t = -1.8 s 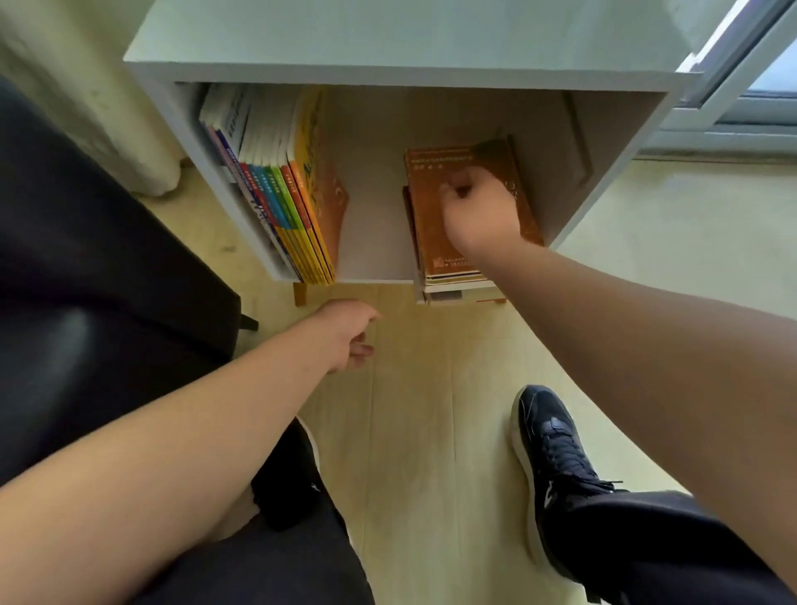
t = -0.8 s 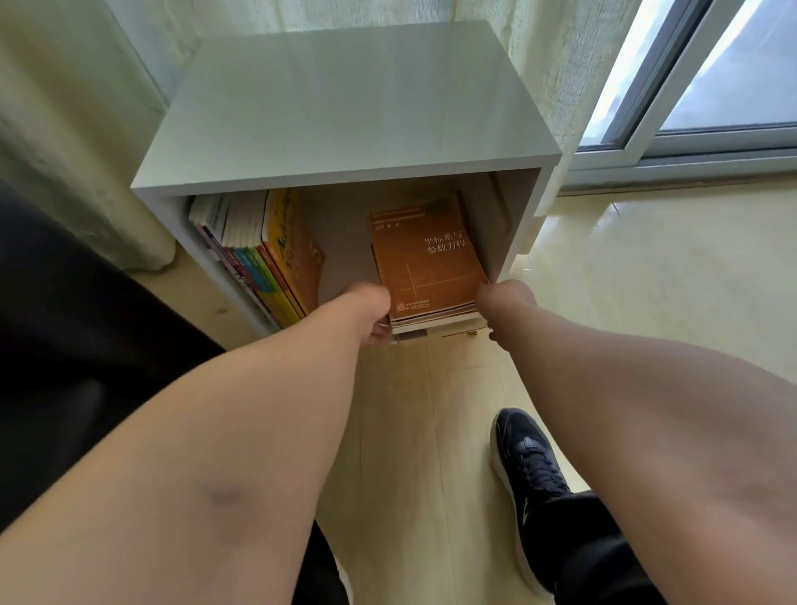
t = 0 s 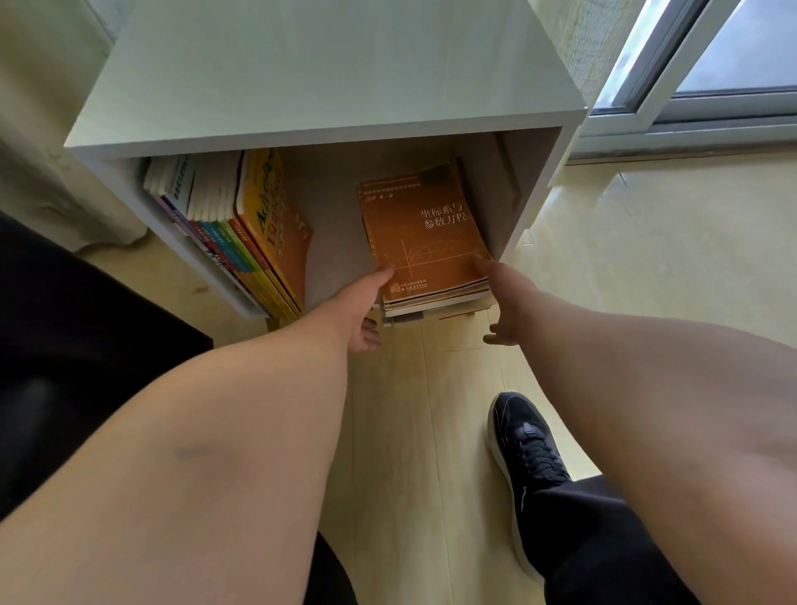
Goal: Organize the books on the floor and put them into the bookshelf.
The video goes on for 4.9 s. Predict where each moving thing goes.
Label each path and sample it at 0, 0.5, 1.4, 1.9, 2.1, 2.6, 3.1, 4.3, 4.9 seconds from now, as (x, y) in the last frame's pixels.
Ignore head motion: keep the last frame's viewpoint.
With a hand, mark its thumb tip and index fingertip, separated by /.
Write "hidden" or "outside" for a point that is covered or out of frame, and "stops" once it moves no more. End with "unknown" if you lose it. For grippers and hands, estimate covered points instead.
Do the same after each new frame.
left hand: (405, 265)/(380, 303) (412, 275)/(401, 295) (357, 191)/(324, 145) (304, 217)/(275, 166) (297, 231)/(282, 162) (280, 275)/(269, 230) (273, 281)/(267, 246) (272, 289)/(292, 246) (347, 226)/(348, 248)
right hand: (470, 258)/(495, 283) (463, 268)/(487, 294) (461, 264)/(469, 280) (461, 265)/(467, 278) (464, 265)/(469, 279) (463, 261)/(475, 285) (471, 259)/(483, 283) (459, 266)/(477, 293) (488, 240)/(500, 267)

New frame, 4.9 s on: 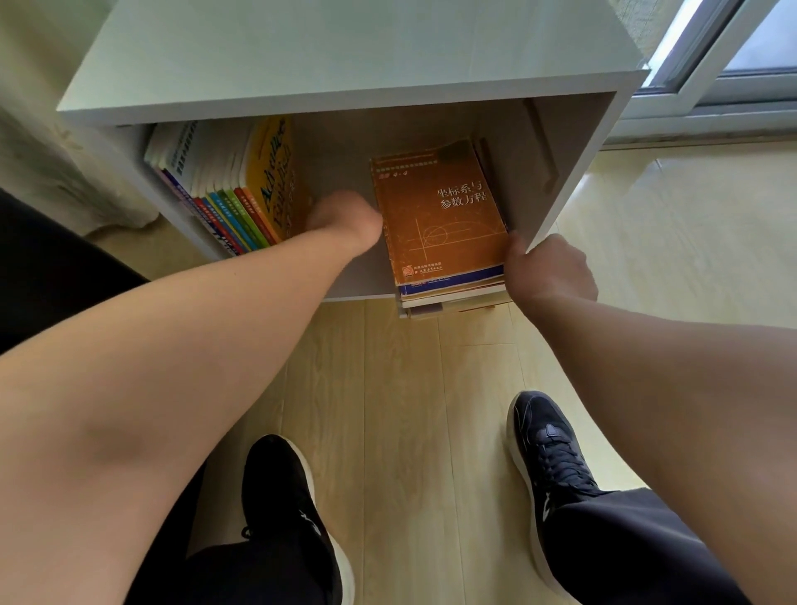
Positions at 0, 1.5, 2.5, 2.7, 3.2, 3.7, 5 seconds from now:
thin brown booklets: (440, 216) (357, 243) (317, 190) (304, 194) (302, 208) (304, 215) (304, 215)
orange and black physics book: hidden (455, 210) (455, 210) (455, 210) (455, 210) (455, 210) (429, 261)
left hand: (364, 209)/(364, 232) (334, 259)/(325, 228) (325, 256)/(322, 264) (324, 254)/(323, 269) (333, 261)/(333, 280) (365, 290)/(362, 295) (420, 299)/(419, 315)
right hand: (517, 226)/(529, 256) (411, 252)/(400, 241) (339, 195)/(339, 164) (332, 179)/(326, 159) (313, 191)/(319, 164) (366, 203)/(359, 196) (471, 304)/(475, 312)

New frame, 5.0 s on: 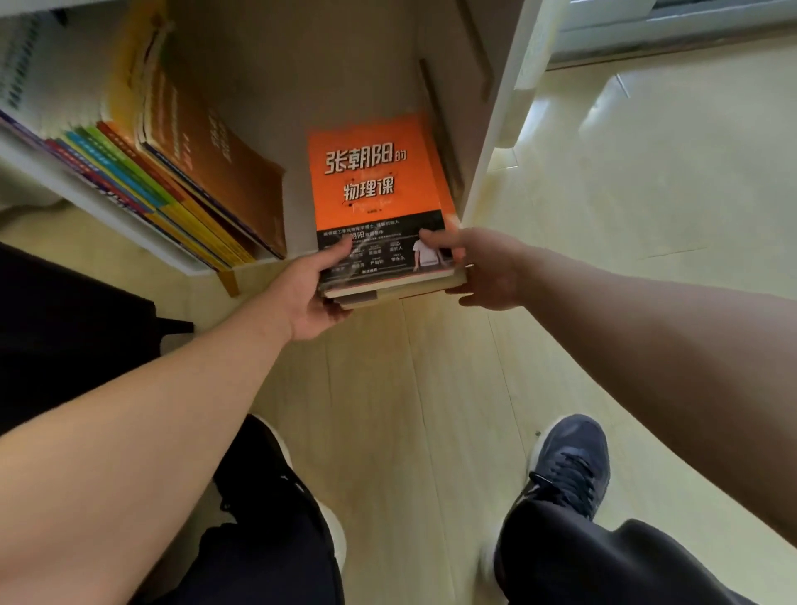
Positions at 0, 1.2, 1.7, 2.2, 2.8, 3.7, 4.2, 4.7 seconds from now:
orange and black physics book: (376, 206) (406, 312) (409, 332) (413, 337) (408, 336) (414, 326) stops
orange poetry book: (438, 175) (411, 255) (419, 291) (420, 302) (419, 300) (423, 286) (429, 281) (445, 287)
red and white magazine volume: hidden (416, 200) (406, 232) (407, 249) (438, 241) (432, 231) (427, 225) (424, 221)
tan illustrated book: hidden (409, 224) (409, 255) (411, 268) (437, 261) (427, 249) (443, 240) (436, 237)
worn red and cream paperback: hidden (410, 236) (411, 272) (413, 285) (414, 284) (421, 269) (437, 262) (441, 259)
left hand: (360, 243)/(363, 263) (378, 349)/(371, 315) (340, 274)/(367, 292) (367, 264)/(387, 291) (429, 249)/(429, 230) (410, 334)/(397, 220) (413, 326)/(424, 218) (412, 325)/(411, 224)
right hand: (415, 241)/(427, 254) (436, 344)/(437, 291) (445, 355)/(434, 322) (448, 358)/(438, 327) (447, 352)/(437, 319) (440, 316)/(450, 253) (476, 271)/(480, 264) (475, 309)/(486, 277)

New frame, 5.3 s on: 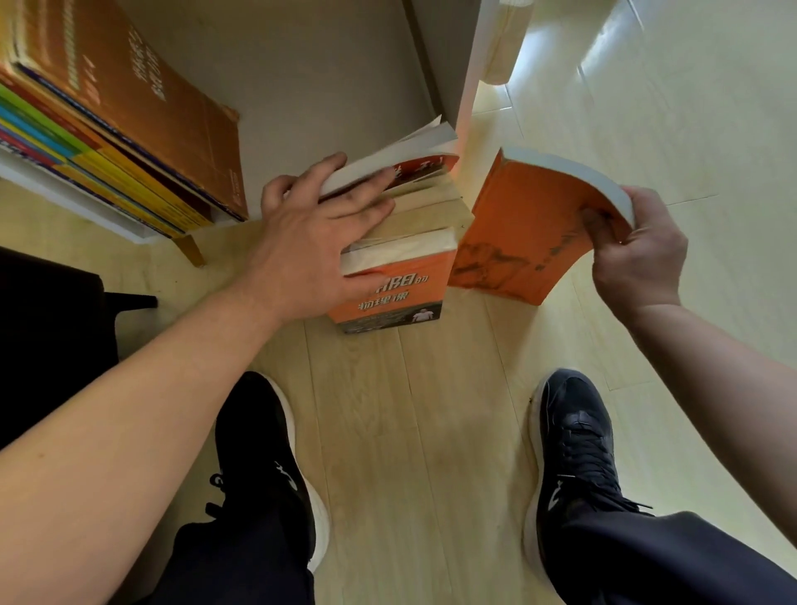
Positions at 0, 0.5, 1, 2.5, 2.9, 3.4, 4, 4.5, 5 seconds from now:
orange and black physics book: (398, 284) (406, 293) (402, 301) (396, 503) stops
orange poetry book: (529, 227) (528, 191) (492, 199) (387, 222) (389, 218) (399, 230) (390, 210) (388, 197) (387, 192)
red and white magazine volume: (396, 158) (403, 168) (395, 165) (369, 162) (376, 146) (395, 175) (393, 180) (385, 167) (380, 164)
tan illustrated book: (417, 196) (420, 223) (411, 240) (397, 382) (397, 382) (395, 377) (362, 268) (379, 256) (391, 249)
worn red and cream paperback: (421, 221) (420, 245) (412, 259) (385, 484) (385, 484) (385, 484) (385, 484) (385, 484) (405, 394)
left hand: (392, 273)/(389, 193) (395, 292)/(401, 199) (395, 306)/(404, 227) (342, 218)/(321, 193) (352, 208)/(331, 182) (370, 249)/(362, 204) (360, 246)/(355, 205) (362, 248)/(349, 203) (362, 232)/(342, 194)
right hand: (592, 207)/(603, 193) (584, 191)/(594, 177) (546, 182)/(558, 166) (377, 364)/(384, 321) (402, 468)/(366, 402) (400, 462)/(376, 379) (382, 247)/(394, 231) (399, 205)/(420, 202) (415, 481)/(358, 448)

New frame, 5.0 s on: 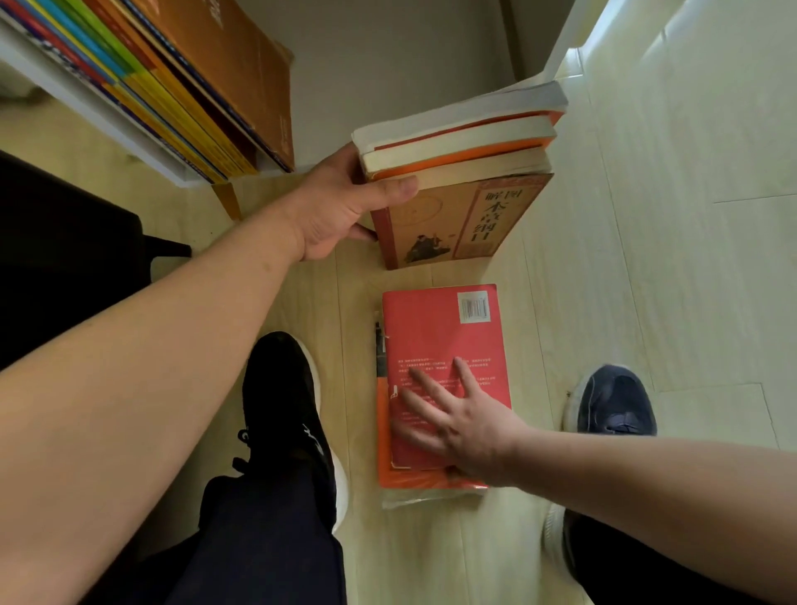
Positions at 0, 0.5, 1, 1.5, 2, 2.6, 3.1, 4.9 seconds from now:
orange poetry book: (458, 147) (456, 163) (450, 110) (449, 108) (464, 106) (459, 141) (451, 98) (453, 126)
red and white magazine volume: (456, 113) (455, 137) (445, 79) (444, 75) (457, 71) (457, 66) (454, 64) (447, 59)
tan illustrated book: (455, 212) (457, 195) (440, 140) (451, 168) (463, 171) (473, 205) (406, 252) (448, 254)
worn red and cream paperback: (446, 372) (415, 260) (430, 201) (422, 234) (439, 242) (655, 357) (574, 217) (472, 217)
left hand: (427, 190)/(404, 147) (425, 204)/(405, 154) (409, 149)/(400, 120) (412, 145)/(392, 106) (403, 128)/(378, 126) (419, 204)/(413, 128) (421, 248)/(400, 85) (410, 208)/(415, 107)
right hand: (442, 461)/(387, 421) (463, 267)/(440, 244) (471, 189)/(465, 141) (451, 235)/(445, 203) (480, 247)/(463, 219) (681, 294)/(670, 235) (670, 155)/(699, 116) (558, 210)/(568, 193)

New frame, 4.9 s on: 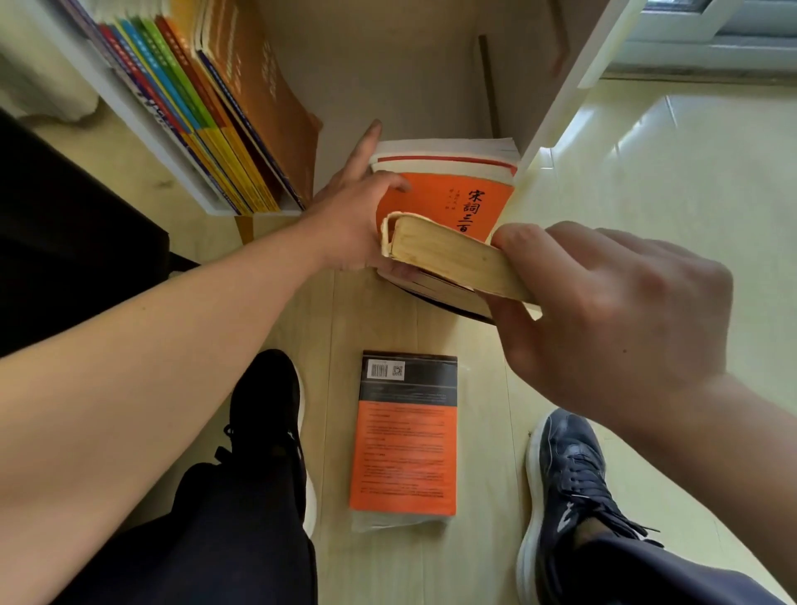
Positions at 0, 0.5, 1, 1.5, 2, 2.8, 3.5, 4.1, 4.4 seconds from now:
orange and black physics book: (406, 434) (406, 434) (406, 434) (406, 434) (406, 434) (406, 434) (406, 434) (414, 359) (417, 354)
orange poetry book: (446, 197) (446, 176) (443, 170) (447, 175) (448, 174) (448, 174) (453, 181) stops
tan illustrated book: (433, 294) (449, 296) (437, 265) (437, 253) (439, 249) (435, 248) (447, 251) stops
worn red and cream paperback: (455, 259) (456, 227) (414, 206) (449, 194) (449, 192) (448, 194) (454, 200) stops
left hand: (407, 254)/(419, 180) (422, 268)/(411, 179) (409, 216)/(408, 187) (397, 187)/(378, 166) (403, 185)/(400, 188) (408, 190)/(404, 190) (414, 180)/(415, 145) stops
right hand: (512, 263)/(519, 253) (474, 230)/(479, 189) (414, 215)/(416, 195) (493, 214)/(490, 239) (477, 195)/(471, 222) (484, 188)/(466, 214) (403, 530)/(385, 467) (424, 429)/(392, 411) (445, 425)/(420, 418)

